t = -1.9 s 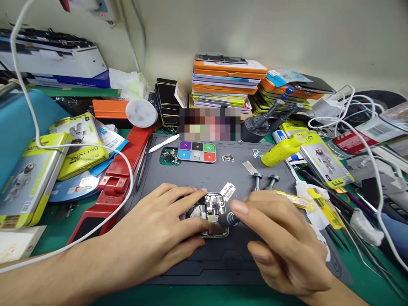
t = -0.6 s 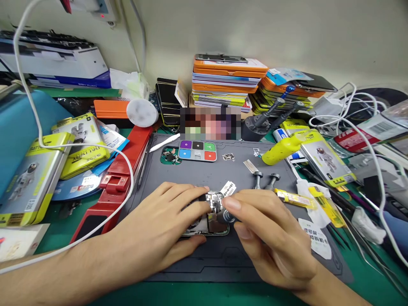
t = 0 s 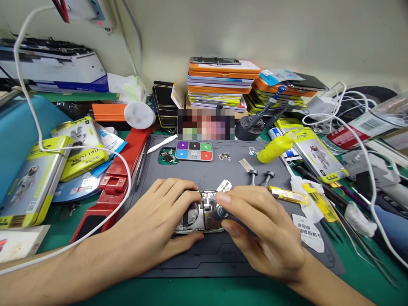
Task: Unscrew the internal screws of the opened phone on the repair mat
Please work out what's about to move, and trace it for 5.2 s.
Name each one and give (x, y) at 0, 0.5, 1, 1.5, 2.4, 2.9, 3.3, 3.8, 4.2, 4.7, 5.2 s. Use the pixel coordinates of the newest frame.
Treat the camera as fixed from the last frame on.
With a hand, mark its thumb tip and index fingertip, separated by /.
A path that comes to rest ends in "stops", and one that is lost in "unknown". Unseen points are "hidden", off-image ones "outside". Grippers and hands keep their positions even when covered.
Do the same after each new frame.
grey precision screwdriver: (220, 212) (223, 212) (218, 215) (230, 224) (226, 207) (220, 212) (211, 218) (229, 210) (227, 213) (226, 204) (223, 202)
left hand: (195, 223)/(202, 202) (196, 215)/(185, 220) (196, 214)/(195, 216) (199, 222)/(204, 223) (197, 248)/(207, 251) (199, 248)/(206, 252) (196, 217)/(199, 226) (198, 217)/(201, 217) (198, 217)/(198, 221) (192, 216)/(191, 228) (192, 214)/(189, 228)
right hand: (230, 216)/(215, 197) (234, 225)/(217, 201) (229, 229)/(212, 204) (229, 227)/(249, 204) (225, 218)/(232, 186) (219, 216)/(212, 198) (227, 228)/(209, 213) (224, 222)/(239, 189) (226, 223)/(244, 195) (223, 211)/(227, 181) (222, 210)/(228, 183)

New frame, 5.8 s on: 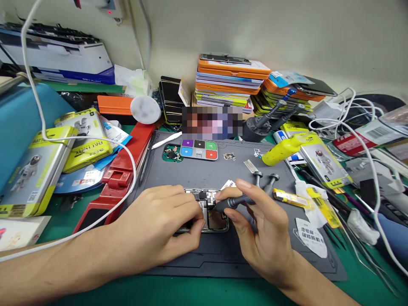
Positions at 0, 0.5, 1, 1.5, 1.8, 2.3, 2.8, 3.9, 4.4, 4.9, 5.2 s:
grey precision screwdriver: (232, 202) (223, 210) (225, 208) (237, 206) (248, 201) (239, 201) (239, 200) (233, 206) (235, 201) (253, 195) (246, 198)
left hand: (197, 214)/(195, 227) (198, 217)/(203, 225) (203, 214)/(203, 217) (202, 212)/(203, 214) (206, 225)/(209, 228) (207, 236)/(209, 237) (208, 236)/(209, 240) (208, 237)/(209, 239) (208, 242)/(205, 244) (190, 234)/(202, 244) (195, 240)/(206, 246)
right hand: (228, 211)/(241, 184) (226, 216)/(216, 200) (232, 218)/(229, 192) (230, 218)/(253, 185) (240, 210)/(260, 182) (236, 211)/(249, 182) (236, 209)/(247, 181) (235, 214)/(227, 190) (237, 213)/(244, 178) (244, 205)/(272, 173) (239, 208)/(263, 175)

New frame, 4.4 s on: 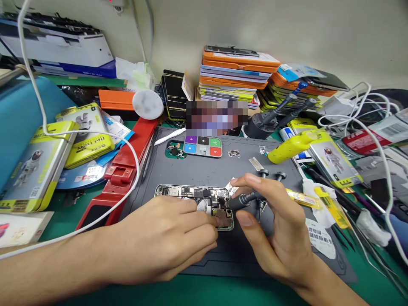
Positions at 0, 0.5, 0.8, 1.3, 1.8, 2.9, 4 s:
grey precision screwdriver: (242, 201) (262, 195) (254, 197) (257, 199) (255, 198) (228, 107) (258, 198)
left hand: (213, 242)/(210, 243) (195, 233)/(207, 243) (199, 240)/(210, 246) (210, 243)/(212, 246) (210, 243)/(211, 246) (211, 245)/(205, 245) (205, 252)/(201, 255)
right hand: (243, 213)/(254, 176) (251, 205)/(286, 171) (246, 207)/(275, 174) (254, 205)/(287, 168) (251, 204)/(279, 168) (225, 101)/(237, 88) (249, 204)/(275, 170)

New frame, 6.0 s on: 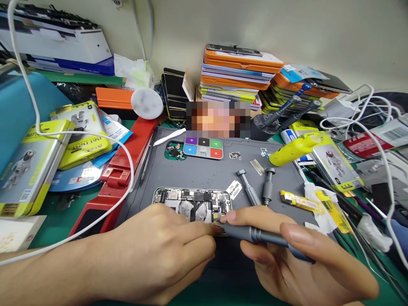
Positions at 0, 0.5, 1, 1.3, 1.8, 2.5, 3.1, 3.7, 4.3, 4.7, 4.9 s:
grey precision screwdriver: (258, 235) (257, 233) (255, 230) (246, 217) (240, 210) (231, 214) (234, 213) (233, 222) (287, 223) (286, 215) (289, 212)
left hand: (207, 252)/(201, 264) (207, 252)/(203, 265) (207, 252)/(201, 264) (207, 252)/(204, 261) (205, 253)/(204, 262) (209, 252)/(206, 260) (215, 248)/(218, 252) (212, 235)/(218, 239) (225, 204)/(215, 221) stops

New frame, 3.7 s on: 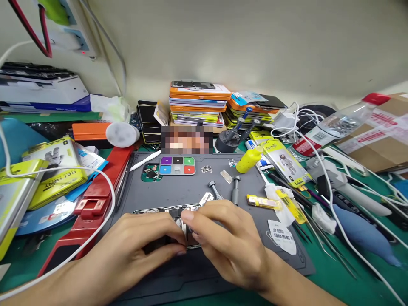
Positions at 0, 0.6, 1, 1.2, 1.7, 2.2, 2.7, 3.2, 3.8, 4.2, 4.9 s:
grey precision screwdriver: (189, 228) (222, 220) (222, 214) (225, 211) (227, 217) (225, 208) (226, 214) (222, 208) (230, 200) (211, 212) (201, 216)
left hand: (183, 246)/(189, 249) (189, 214)/(185, 232) (188, 211)/(186, 229) (187, 212)/(185, 230) (187, 220)/(180, 231) (187, 226)/(181, 233) (189, 222)/(181, 230) (187, 226)/(182, 233) (184, 209)/(182, 225) (178, 197)/(174, 219) (177, 199)/(164, 229)
right hand: (205, 230)/(185, 216) (224, 225)/(243, 187) (223, 218)/(234, 185) (225, 216)/(237, 182) (224, 220)/(238, 185) (227, 213)/(237, 178) (226, 221)/(241, 186) (227, 212)/(232, 177) (230, 205)/(245, 165) (213, 221)/(209, 191) (217, 225)/(198, 197)

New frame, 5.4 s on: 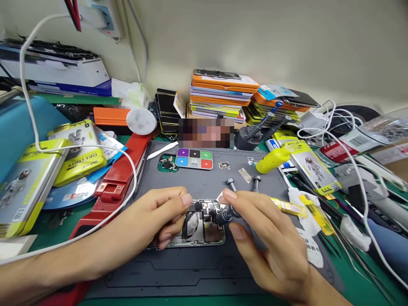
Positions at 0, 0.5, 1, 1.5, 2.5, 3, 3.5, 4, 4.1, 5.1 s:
grey precision screwdriver: (226, 216) (259, 213) (253, 208) (248, 209) (247, 206) (245, 206) (243, 206) (238, 203) stops
left hand: (195, 194)/(172, 228) (212, 231)/(201, 237) (209, 232)/(204, 240) (211, 231)/(205, 241) (210, 231)/(207, 239) (210, 230)/(205, 238) (211, 236)/(207, 242) (211, 237)/(209, 244) (211, 238)/(209, 244) (211, 240)/(209, 247)
right hand: (238, 221)/(226, 194) (244, 216)/(273, 185) (251, 213)/(274, 179) (248, 214)/(266, 179) (250, 210)/(261, 174) (248, 208)/(260, 176) (249, 205)/(256, 175) (246, 199)/(246, 170) stops

